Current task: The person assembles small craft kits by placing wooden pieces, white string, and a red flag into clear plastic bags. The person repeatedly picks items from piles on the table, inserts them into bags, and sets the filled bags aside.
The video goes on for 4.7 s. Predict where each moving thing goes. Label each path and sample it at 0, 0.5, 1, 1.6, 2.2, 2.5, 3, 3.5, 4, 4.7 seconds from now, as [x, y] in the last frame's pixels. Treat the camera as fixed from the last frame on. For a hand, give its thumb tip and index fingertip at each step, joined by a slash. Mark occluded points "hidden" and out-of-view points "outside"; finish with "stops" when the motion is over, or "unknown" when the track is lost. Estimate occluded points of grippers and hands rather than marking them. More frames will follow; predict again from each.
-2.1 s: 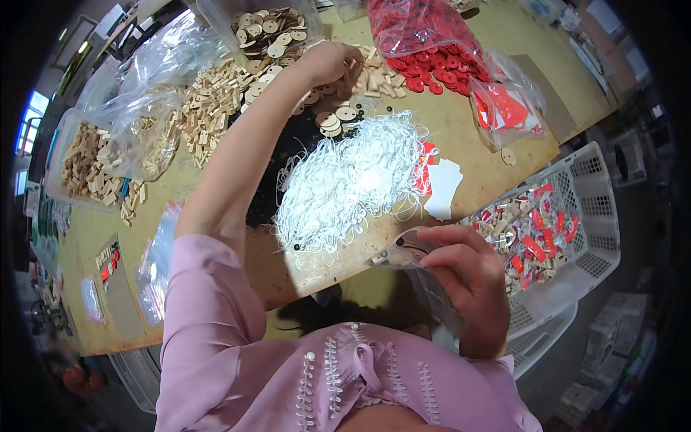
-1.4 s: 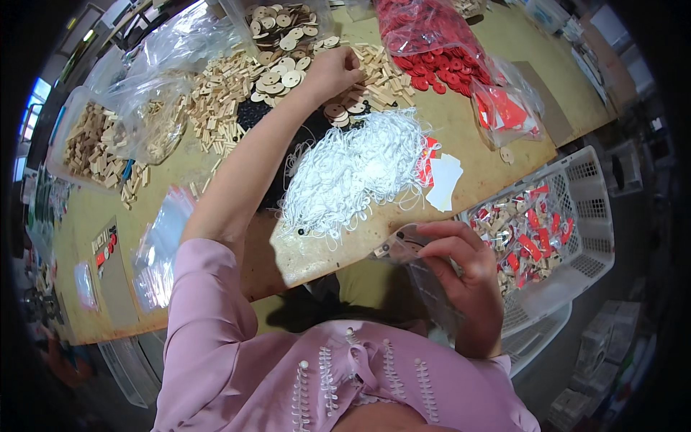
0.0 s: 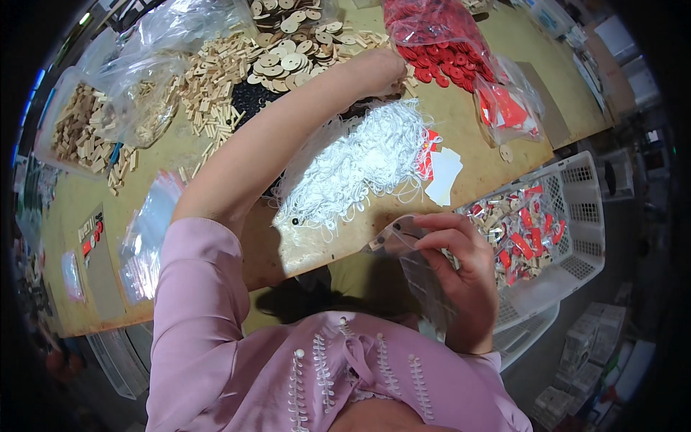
clear zip bag: [396, 237] [401, 190] [382, 198] [391, 219] [392, 216] [396, 213] [363, 212] [333, 240] [330, 224] [339, 213]
small bunch of wooden sticks: [405, 78] [415, 123] hidden hidden hidden hidden hidden hidden hidden hidden
left hand: [391, 88]/[391, 81] [415, 143]/[423, 131] [391, 156]/[399, 140] [347, 80]/[341, 71] [336, 73]/[336, 65] [336, 76]/[334, 68] [381, 183]/[385, 162] [329, 218]/[315, 213] [328, 204]/[321, 201] [317, 213]/[317, 214]
right hand: [424, 249]/[425, 242] [434, 198]/[432, 193] [413, 213]/[411, 209] [421, 231]/[422, 223] [417, 231]/[421, 223] [422, 225]/[425, 217] [397, 218]/[395, 209] [379, 224]/[377, 216] [376, 212]/[374, 207] [439, 81]/[449, 75]

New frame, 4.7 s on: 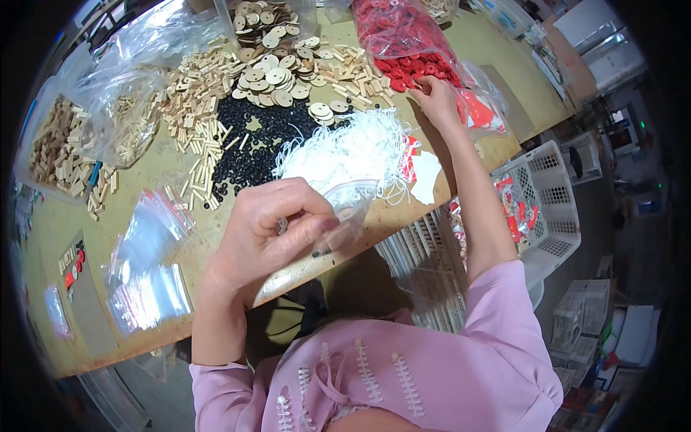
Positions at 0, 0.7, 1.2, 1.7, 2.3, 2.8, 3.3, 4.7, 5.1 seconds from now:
clear zip bag: [345, 216] [350, 205] [347, 211] [336, 204] [326, 215] [334, 222] [334, 226] [347, 221] [346, 225]
red plastic wheels: hidden [413, 84] [355, 173] [334, 208] [327, 212] [333, 222] [337, 223] stops
red flag sticker: hidden hidden hidden [423, 179] [423, 179] [423, 179] [426, 187] [407, 180] [362, 224]
left hand: [325, 218]/[324, 219] [335, 236]/[329, 223] [339, 212]/[330, 203] [314, 192]/[309, 187] [325, 198]/[317, 196] [333, 208]/[326, 206] [336, 217]/[329, 212] [336, 215]/[333, 207] [338, 216]/[337, 205]
right hand: [410, 89]/[419, 83] [406, 82]/[413, 83] [360, 177]/[359, 163] [422, 128]/[415, 125] [414, 192]/[426, 184] [420, 193]/[425, 188] [427, 200]/[430, 190] [456, 143]/[447, 130] [393, 176]/[381, 171]

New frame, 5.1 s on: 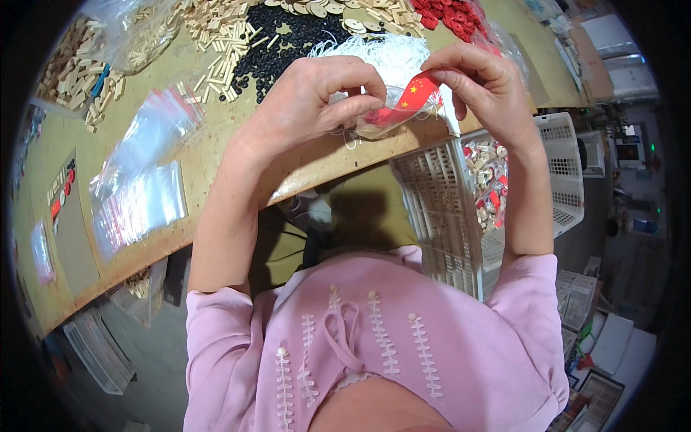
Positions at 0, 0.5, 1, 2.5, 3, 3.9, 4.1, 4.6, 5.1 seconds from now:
clear zip bag: [383, 116] [374, 116] [281, 175] [276, 167] [266, 176] [275, 174] [277, 162] [292, 169] [335, 203]
red flag sticker: [413, 96] [393, 91] [291, 153] [281, 149] [274, 158] [265, 180] [267, 164] [277, 182] [316, 222]
left hand: [376, 105]/[375, 94] [377, 88]/[372, 81] [293, 138]/[286, 138] [257, 162]/[256, 128] [272, 142]/[274, 133] [279, 131]/[272, 122] [273, 124]/[265, 117] [291, 148]/[278, 140] [322, 191]/[323, 193]
right hand: [436, 74]/[425, 68] [422, 60]/[416, 56] [320, 124]/[317, 123] [317, 116]/[314, 117] [309, 122]/[307, 123] [292, 140]/[293, 146] [298, 127]/[290, 132] [304, 152]/[313, 152] [361, 194]/[348, 189]

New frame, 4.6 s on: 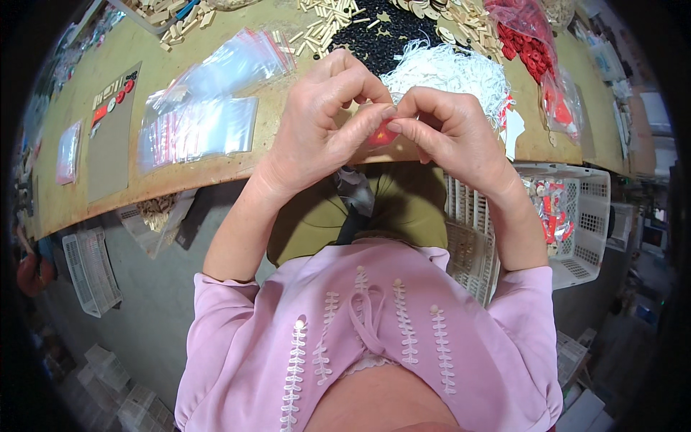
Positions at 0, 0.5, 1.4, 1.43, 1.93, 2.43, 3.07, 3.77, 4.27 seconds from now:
clear zip bag: [378, 134] [407, 175] [433, 168] [434, 165] [411, 120] [397, 116] [368, 123] [377, 126] [377, 117]
red flag sticker: [381, 132] [407, 180] [438, 167] [438, 164] [414, 123] [399, 114] [391, 122] [382, 131] [385, 118]
white string: hidden hidden [394, 38] [392, 36] [390, 12] [400, 105] hidden hidden hidden
left hand: [386, 114]/[376, 104] [402, 160]/[401, 162] [383, 28]/[376, 28] [383, 28]/[376, 28] outside [371, 123]/[380, 113] [365, 139]/[371, 97] [373, 103]/[365, 104] [372, 90]/[375, 93]
right hand: [392, 123]/[398, 126] [428, 176]/[421, 168] [452, 183]/[455, 175] [452, 180]/[454, 172] [435, 133]/[432, 127] [407, 135]/[404, 124] [392, 136]/[390, 128] [398, 113]/[396, 112] [400, 97]/[397, 100]

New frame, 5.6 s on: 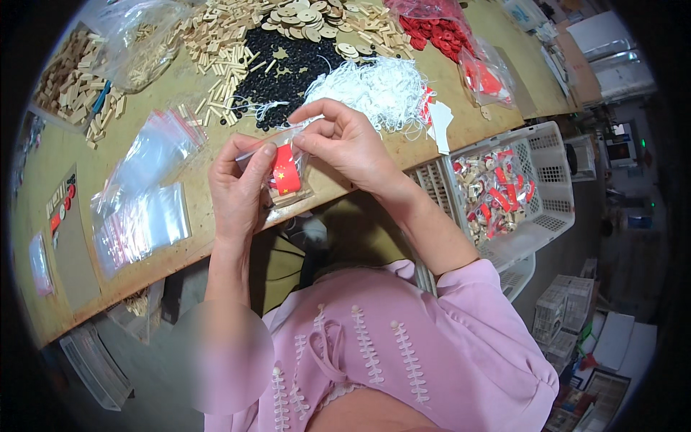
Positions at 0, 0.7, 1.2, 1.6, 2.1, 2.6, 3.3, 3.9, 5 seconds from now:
clear zip bag: [286, 167] [289, 174] [299, 172] [323, 149] [336, 178] [445, 183] hidden hidden hidden
red flag sticker: [285, 170] [291, 174] [301, 171] [330, 140] [348, 173] hidden hidden hidden hidden
clear zip bag: hidden hidden hidden hidden hidden hidden [162, 139] [240, 198] [234, 193]
left hand: [271, 150]/[267, 155] [285, 142]/[285, 141] [282, 154]/[280, 152] [302, 162]/[296, 137] [334, 197]/[324, 163] [352, 212]/[353, 164] [170, 140]/[158, 150] [215, 192]/[213, 181] [245, 223]/[235, 226]
right hand: [296, 140]/[290, 133] [300, 131]/[293, 132] [315, 134]/[310, 135] [350, 113]/[342, 113] [328, 202]/[318, 163] [452, 187]/[454, 164] [363, 166]/[355, 158] [250, 173]/[247, 180] [257, 179]/[261, 189]

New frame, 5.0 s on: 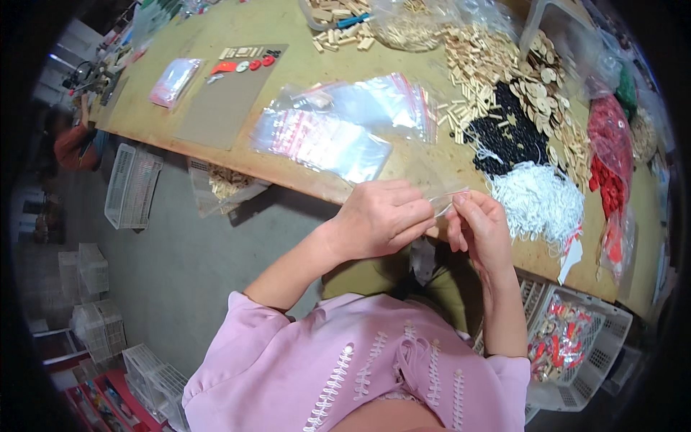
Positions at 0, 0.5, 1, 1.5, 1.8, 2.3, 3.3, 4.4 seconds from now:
clear zip bag: [434, 192] [401, 186] [431, 150] [430, 146] [432, 159] [428, 159] [426, 161] [436, 137]
wooden block: hidden hidden [373, 42] [439, 138] [439, 175] [435, 181] [433, 184] [439, 153]
left hand: [425, 219]/[418, 214] [364, 109]/[369, 101] [375, 50]/[366, 46] [430, 124]/[444, 99] [424, 132]/[429, 118] [400, 21]/[396, 17] [436, 41]/[442, 33] [439, 100]/[450, 78]
right hand: [456, 197]/[453, 206] [426, 175]/[422, 166] [446, 139]/[440, 131] [449, 134]/[443, 126] [450, 138]/[443, 133] [439, 147]/[434, 141] [435, 146]/[432, 142] [457, 130]/[453, 124]

